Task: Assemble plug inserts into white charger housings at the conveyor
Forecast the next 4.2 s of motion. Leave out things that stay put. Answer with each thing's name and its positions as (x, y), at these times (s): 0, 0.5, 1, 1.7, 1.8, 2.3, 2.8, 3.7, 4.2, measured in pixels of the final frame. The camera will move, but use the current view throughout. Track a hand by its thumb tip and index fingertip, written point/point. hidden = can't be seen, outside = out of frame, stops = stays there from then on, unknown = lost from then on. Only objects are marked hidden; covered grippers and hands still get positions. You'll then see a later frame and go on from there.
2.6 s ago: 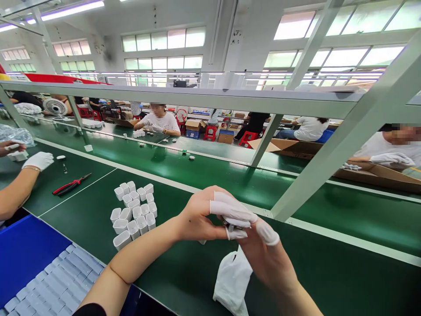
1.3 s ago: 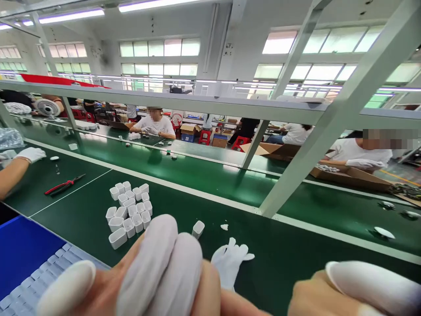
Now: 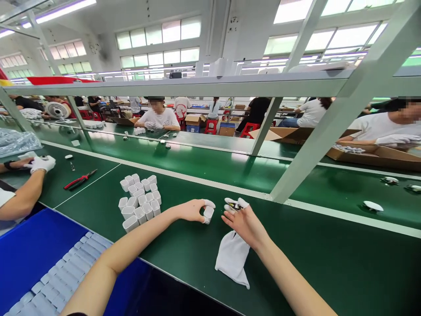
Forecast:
white charger housing: (208, 213) (216, 215) (214, 216) (214, 217) (214, 217) (214, 219) (215, 219) (213, 215) (215, 215)
plug insert with circuit board: (233, 205) (230, 208) (218, 215) stops
left hand: (205, 222)/(215, 205) (216, 227)/(218, 210) (218, 227)/(221, 215) (217, 227)/(218, 219) (216, 228)/(219, 218) (219, 230)/(217, 220) (220, 232)/(219, 216) (215, 225)/(217, 210) (215, 220)/(217, 207)
right hand: (237, 197)/(227, 200) (231, 206)/(230, 199) (218, 219)/(218, 206) (219, 222)/(213, 207) (218, 222)/(213, 208) (219, 223)/(214, 211) stops

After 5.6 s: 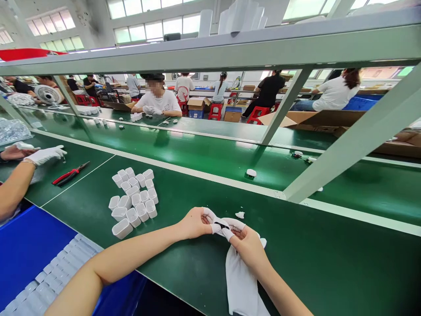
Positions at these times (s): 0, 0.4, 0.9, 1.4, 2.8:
white charger housing: (216, 225) (222, 226) (226, 236) (225, 237) (223, 172)
plug insert with circuit board: (222, 227) hidden hidden hidden (261, 206)
left hand: (222, 232)/(217, 225) (223, 241)/(228, 214) (231, 250)/(228, 230) (228, 244)/(230, 226) (232, 284)/(238, 272)
right hand: (220, 233)/(219, 222) (228, 224)/(215, 221) (220, 232)/(211, 232) (231, 224)/(214, 229) (270, 205)/(255, 204)

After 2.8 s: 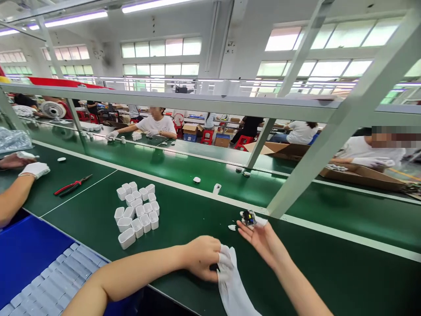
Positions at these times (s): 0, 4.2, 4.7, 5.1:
plug insert with circuit board: (248, 218) (244, 254) stops
loose white glove: (232, 284) (242, 286) stops
right hand: (254, 216)/(243, 216) (70, 249)/(56, 236) outside/(141, 225) outside/(164, 247)

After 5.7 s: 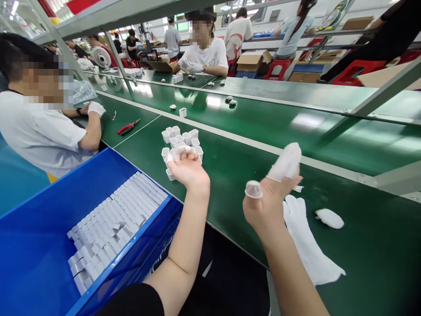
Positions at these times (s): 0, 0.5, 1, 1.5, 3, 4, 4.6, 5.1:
plug insert with circuit board: (329, 219) (329, 219) (334, 216) (310, 180) (291, 188) (292, 186) (294, 184) (296, 182)
white charger housing: hidden (189, 172) (249, 183) (284, 188) (277, 192) (275, 188) stops
left hand: (171, 153)/(183, 149) (191, 170)/(191, 160) (247, 189)/(246, 189) (289, 204)/(306, 175) (289, 203)/(297, 190) (290, 202)/(298, 182) (288, 201)/(299, 181) (291, 207)/(295, 183)
right hand: (246, 180)/(280, 144) (285, 214)/(282, 197) (332, 220)/(325, 208) (297, 193)/(293, 177) (281, 195)/(272, 181) (279, 198)/(278, 183) (286, 192)/(280, 183) (295, 186)/(277, 185)

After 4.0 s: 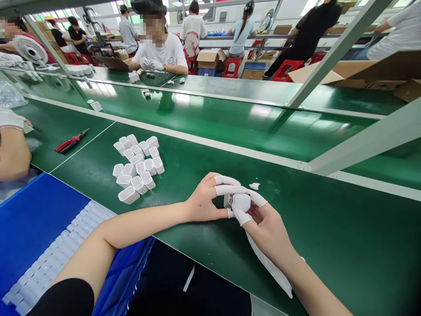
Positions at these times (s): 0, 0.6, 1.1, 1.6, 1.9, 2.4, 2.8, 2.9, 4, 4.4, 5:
plug insert with circuit board: (240, 203) (240, 202) (238, 205) (238, 208) (238, 210) (237, 211) stops
white charger housing: (229, 201) (230, 199) (228, 200) (227, 206) (227, 207) (227, 210) (228, 215) (227, 216) (229, 211) (229, 208) (228, 212)
left hand: (243, 215)/(248, 192) (242, 213)/(248, 192) (244, 221)/(244, 194) (244, 220)/(251, 201) (244, 223)/(251, 202) (242, 221)/(255, 202) (244, 227)/(254, 210) stops
right hand: (234, 209)/(233, 191) (239, 203)/(235, 190) (244, 199)/(231, 196) unknown

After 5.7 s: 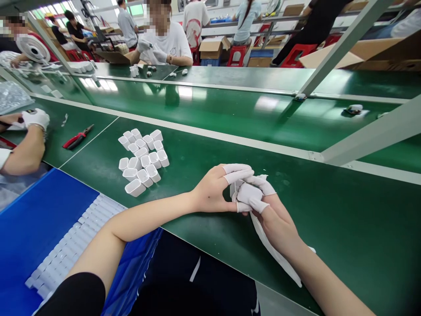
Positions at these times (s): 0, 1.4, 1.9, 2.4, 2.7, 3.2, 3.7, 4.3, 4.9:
plug insert with circuit board: hidden (242, 185) (243, 186) (242, 186) (241, 187) (252, 182) (243, 186) stops
left hand: (253, 210)/(258, 175) (234, 198)/(243, 184) stops

